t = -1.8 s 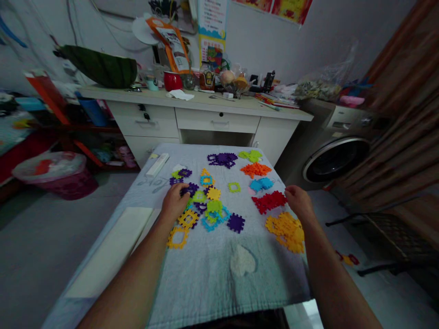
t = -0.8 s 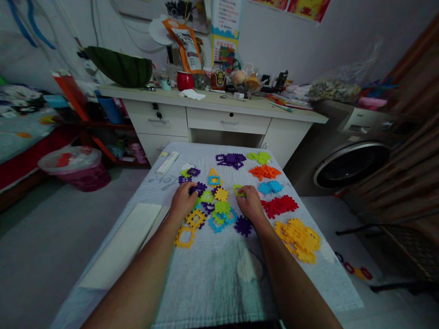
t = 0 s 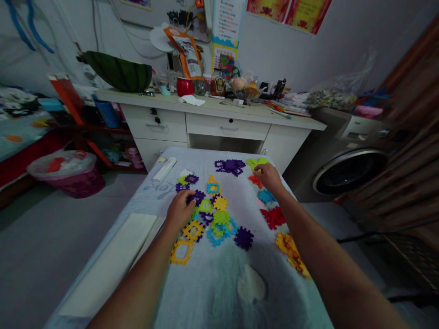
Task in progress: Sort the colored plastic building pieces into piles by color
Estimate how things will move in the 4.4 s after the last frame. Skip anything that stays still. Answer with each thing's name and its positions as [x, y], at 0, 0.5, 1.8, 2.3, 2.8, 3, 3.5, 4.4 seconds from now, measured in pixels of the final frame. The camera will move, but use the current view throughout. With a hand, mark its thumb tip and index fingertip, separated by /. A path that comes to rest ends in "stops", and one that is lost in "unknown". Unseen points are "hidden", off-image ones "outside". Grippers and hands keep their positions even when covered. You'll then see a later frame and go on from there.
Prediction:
lime green square frame piece: [257, 171] [262, 162] hidden [260, 162] hidden hidden hidden hidden
right hand: [255, 173]/[254, 172] [265, 163]/[264, 163] unknown

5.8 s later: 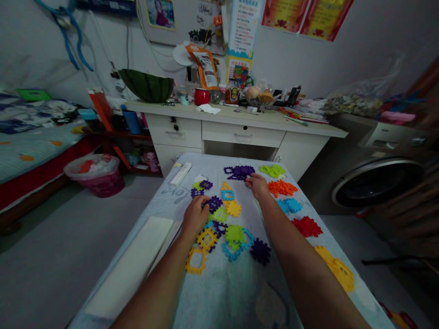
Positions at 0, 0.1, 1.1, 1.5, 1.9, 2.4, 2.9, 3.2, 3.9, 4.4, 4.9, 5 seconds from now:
purple toothed square piece: [215, 203] [215, 203] [237, 181] [247, 171] hidden hidden hidden hidden hidden hidden hidden hidden
purple square frame piece: hidden hidden [212, 206] [212, 206] [212, 206] [211, 206] [225, 182] [229, 180] [233, 175] hidden hidden hidden
lime green square frame piece: [221, 215] [221, 215] [221, 215] [221, 215] [221, 215] [221, 215] [218, 190] [220, 184] [212, 209] stops
light blue square frame piece: [228, 195] [228, 195] [228, 195] [228, 195] [228, 195] [228, 195] [228, 195] [228, 195] [228, 195] [226, 196] [229, 199] [240, 199]
left hand: [206, 205]/[210, 200] [206, 206]/[210, 200] [204, 204]/[207, 197] [205, 205]/[208, 199] [204, 204]/[207, 197] [200, 202]/[203, 195] [202, 203]/[204, 196] [206, 202]/[204, 193] [208, 204]/[209, 197] stops
right hand: [247, 177]/[251, 175] [248, 179]/[251, 176] [237, 187]/[238, 185] [248, 173]/[248, 170] [242, 182]/[239, 179] [218, 207]/[205, 201] [228, 181]/[231, 180] [231, 177]/[236, 177] [232, 174]/[237, 172] [229, 196]/[226, 192] [233, 198]/[232, 195] [245, 197]/[245, 195]

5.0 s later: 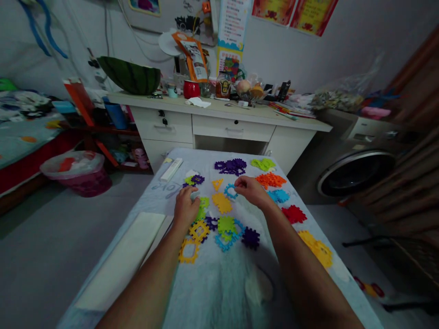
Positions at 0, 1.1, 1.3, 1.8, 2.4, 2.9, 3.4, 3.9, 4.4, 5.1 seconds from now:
lime green square frame piece: [204, 203] [204, 203] [204, 203] [204, 203] [204, 203] [204, 203] [202, 199] [200, 194] [194, 194] [200, 201]
lime green solid square piece: [226, 224] [226, 224] [226, 224] [219, 214] stops
light blue square frame piece: [237, 228] [237, 228] [237, 228] [237, 228] [239, 219] [266, 196] [267, 197] hidden hidden hidden
light blue toothed piece: hidden hidden hidden hidden hidden hidden [200, 215] [200, 215] [201, 212] [265, 196]
left hand: [197, 198]/[198, 191] [196, 200]/[199, 194] [196, 199]/[198, 193] [196, 200]/[199, 193] [205, 205]/[203, 200] [205, 209]/[201, 202] [201, 202]/[202, 197] [196, 196]/[197, 192] [194, 196]/[195, 191] [200, 200]/[201, 197]
right hand: [236, 190]/[236, 188] [244, 200]/[242, 199] [229, 225]/[224, 217] [234, 214]/[231, 210] [244, 216]/[244, 212] [274, 195]/[271, 194] [232, 213]/[228, 208] [213, 216]/[209, 216] [206, 210]/[201, 206] [273, 196]/[271, 192]

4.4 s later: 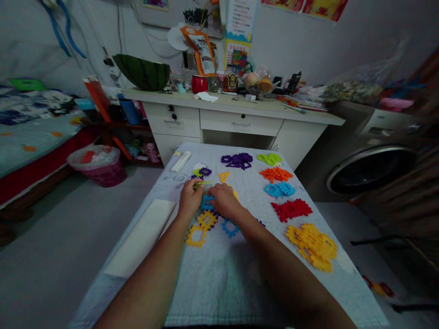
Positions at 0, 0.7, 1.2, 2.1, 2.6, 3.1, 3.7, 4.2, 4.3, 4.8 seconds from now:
lime green square frame piece: [202, 185] [208, 191] [207, 191] [212, 194] [212, 194] [212, 193] [214, 194] stops
lime green solid square piece: [225, 201] [225, 201] [225, 201] [231, 202] [235, 198] [236, 198] [267, 157] [273, 157] [271, 158] hidden
light blue toothed piece: [208, 200] [270, 188] hidden hidden hidden hidden hidden hidden hidden hidden
left hand: [202, 186]/[202, 182] [207, 190]/[208, 188] [207, 190]/[208, 188] [207, 193]/[209, 189] [208, 194]/[210, 190] [207, 194]/[209, 189] [208, 194]/[209, 190] [208, 191]/[210, 186] [206, 190]/[209, 185] [200, 189]/[203, 183]
right hand: [212, 199]/[208, 196] [278, 188]/[276, 186] [254, 193]/[252, 189] [235, 200]/[231, 195] [241, 197]/[236, 191] [242, 198]/[237, 191] [271, 159]/[271, 156] [275, 159]/[275, 156] [273, 158]/[274, 154] [220, 196]/[216, 186]

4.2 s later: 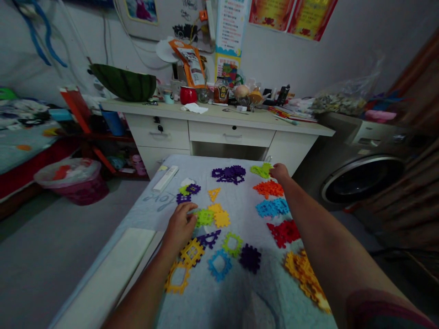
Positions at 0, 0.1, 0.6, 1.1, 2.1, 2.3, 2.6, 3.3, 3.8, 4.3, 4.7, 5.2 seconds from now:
lime green square frame piece: [206, 217] [206, 217] [204, 217] [213, 203] [260, 176] [267, 172] hidden hidden hidden hidden hidden hidden
lime green solid square piece: [201, 219] [201, 219] [201, 219] [201, 219] [201, 219] [201, 219] [201, 219] [200, 217] [256, 171] [270, 173] [272, 174] hidden
left hand: [195, 215]/[197, 208] [192, 214]/[196, 207] [186, 212]/[190, 204] [188, 212]/[191, 206] [191, 212]/[193, 208] [191, 212]/[193, 208] [191, 213]/[194, 209] [189, 211]/[192, 205] [190, 211]/[193, 206] stops
right hand: [269, 172]/[269, 169] [267, 171]/[267, 167] [208, 220]/[205, 208] [213, 213]/[210, 199] unknown

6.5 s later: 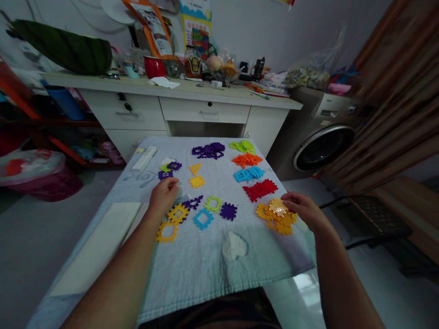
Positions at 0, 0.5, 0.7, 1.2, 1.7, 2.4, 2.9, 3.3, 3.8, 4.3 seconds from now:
purple solid square piece: [228, 211] [228, 211] [228, 211] [225, 208] [224, 200] [225, 199] [211, 163] [206, 151] hidden hidden
purple square frame piece: [174, 166] [174, 166] [174, 166] [174, 166] [174, 166] [174, 166] [174, 166] [174, 166] [174, 167] [194, 154]
left hand: [177, 187]/[179, 182] [178, 187]/[179, 182] [177, 186]/[179, 182] [178, 187]/[180, 183] [176, 189]/[179, 186] [177, 188]/[180, 185] [178, 187]/[181, 185] [178, 186]/[182, 184] [168, 182]/[165, 171] [169, 182]/[162, 170]
right hand: [282, 203]/[281, 201] [268, 198]/[265, 196] [232, 213]/[230, 203] [226, 214]/[222, 200] [226, 208]/[221, 198] [227, 206]/[225, 195] [211, 168]/[211, 166] [207, 156]/[205, 152] [175, 172]/[175, 164] [195, 159]/[194, 154]

